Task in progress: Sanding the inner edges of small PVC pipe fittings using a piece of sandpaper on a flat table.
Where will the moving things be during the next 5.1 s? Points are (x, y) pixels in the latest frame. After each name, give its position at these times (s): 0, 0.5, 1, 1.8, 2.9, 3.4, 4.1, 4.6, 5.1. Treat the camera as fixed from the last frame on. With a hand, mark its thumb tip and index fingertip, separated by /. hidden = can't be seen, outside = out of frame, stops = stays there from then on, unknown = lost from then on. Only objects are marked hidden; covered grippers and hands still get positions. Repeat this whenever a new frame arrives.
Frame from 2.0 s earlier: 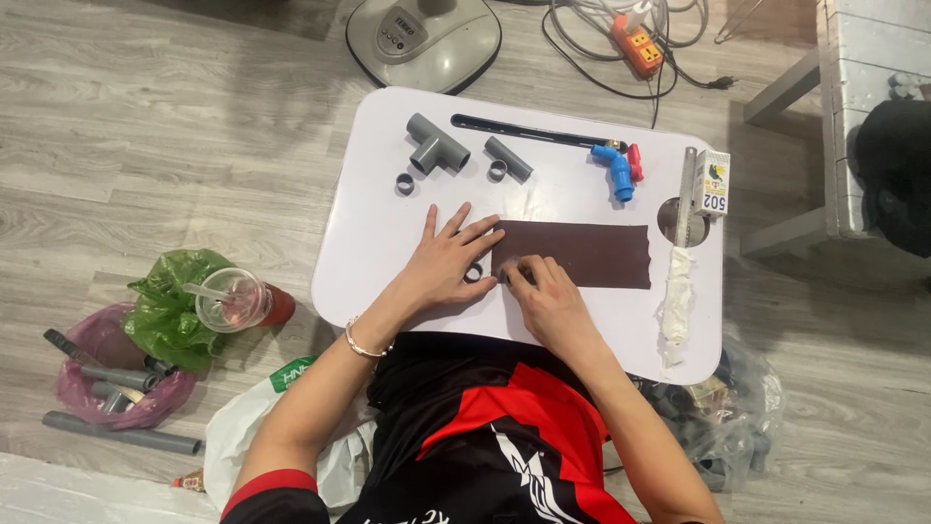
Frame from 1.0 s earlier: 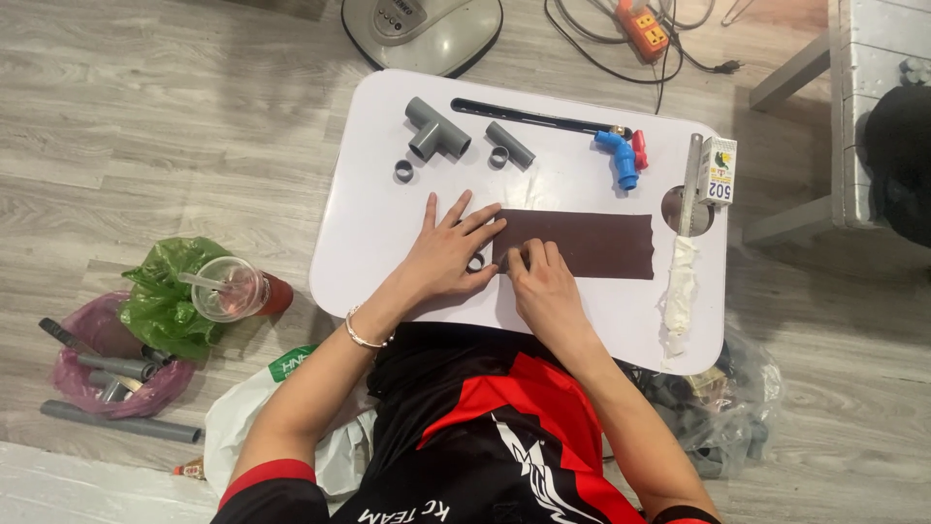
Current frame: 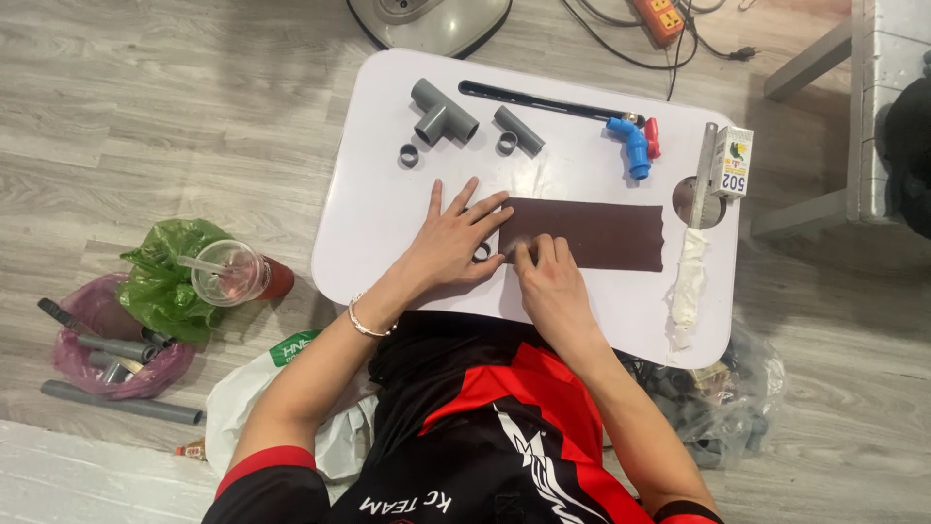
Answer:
right hand: (522, 269)/(527, 258) (519, 261)/(521, 245) (517, 262)/(519, 245) (521, 263)/(522, 246) (518, 255)/(520, 236) (522, 263)/(521, 244) (522, 260)/(520, 241) (526, 245)/(520, 225) (524, 254)/(521, 233)

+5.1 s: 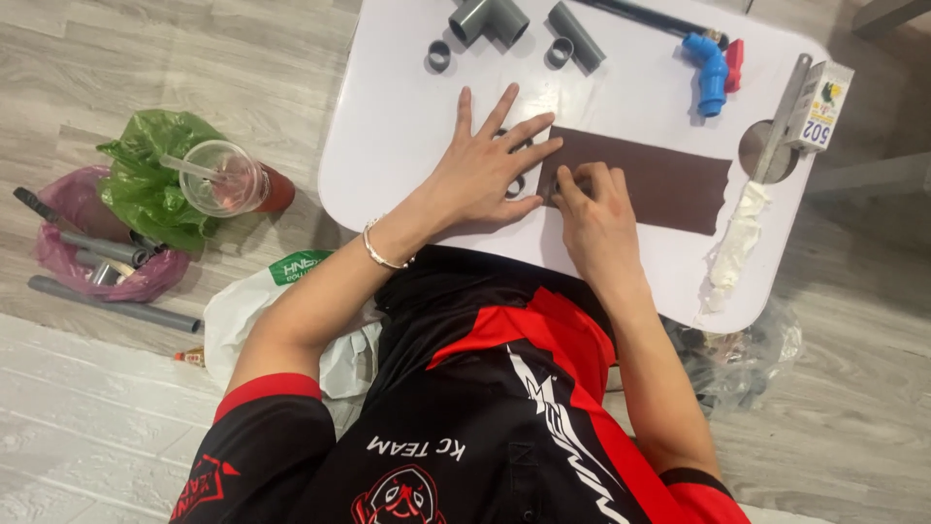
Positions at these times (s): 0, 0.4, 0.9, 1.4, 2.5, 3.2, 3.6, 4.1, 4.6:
small gray PVC ring: (579, 185) (577, 184) (565, 183) (631, 193) (561, 184) (561, 190) (565, 191) (560, 182) (556, 191)
right hand: (562, 193)/(563, 168) (558, 192)/(561, 170) (562, 192)/(561, 165) (643, 204)/(631, 171) (557, 200)/(561, 185) (552, 199)/(561, 175) (555, 200)/(565, 181) (553, 188)/(560, 170) (549, 199)/(554, 181)

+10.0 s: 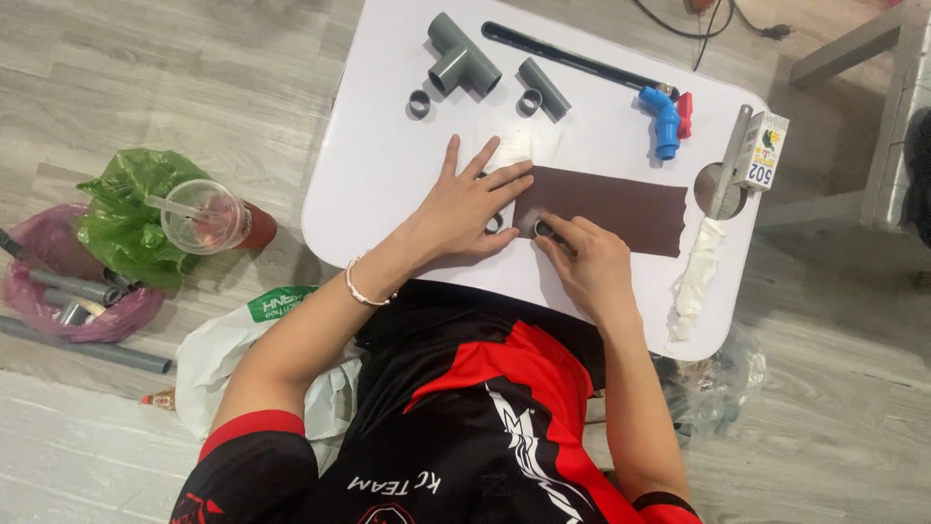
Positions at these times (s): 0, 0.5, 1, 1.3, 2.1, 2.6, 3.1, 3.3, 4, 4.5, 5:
small gray PVC ring: (543, 229) (550, 214) (539, 213) (543, 217) (541, 212) (532, 213) (531, 224) (537, 215) (540, 222) (534, 217) (536, 225)

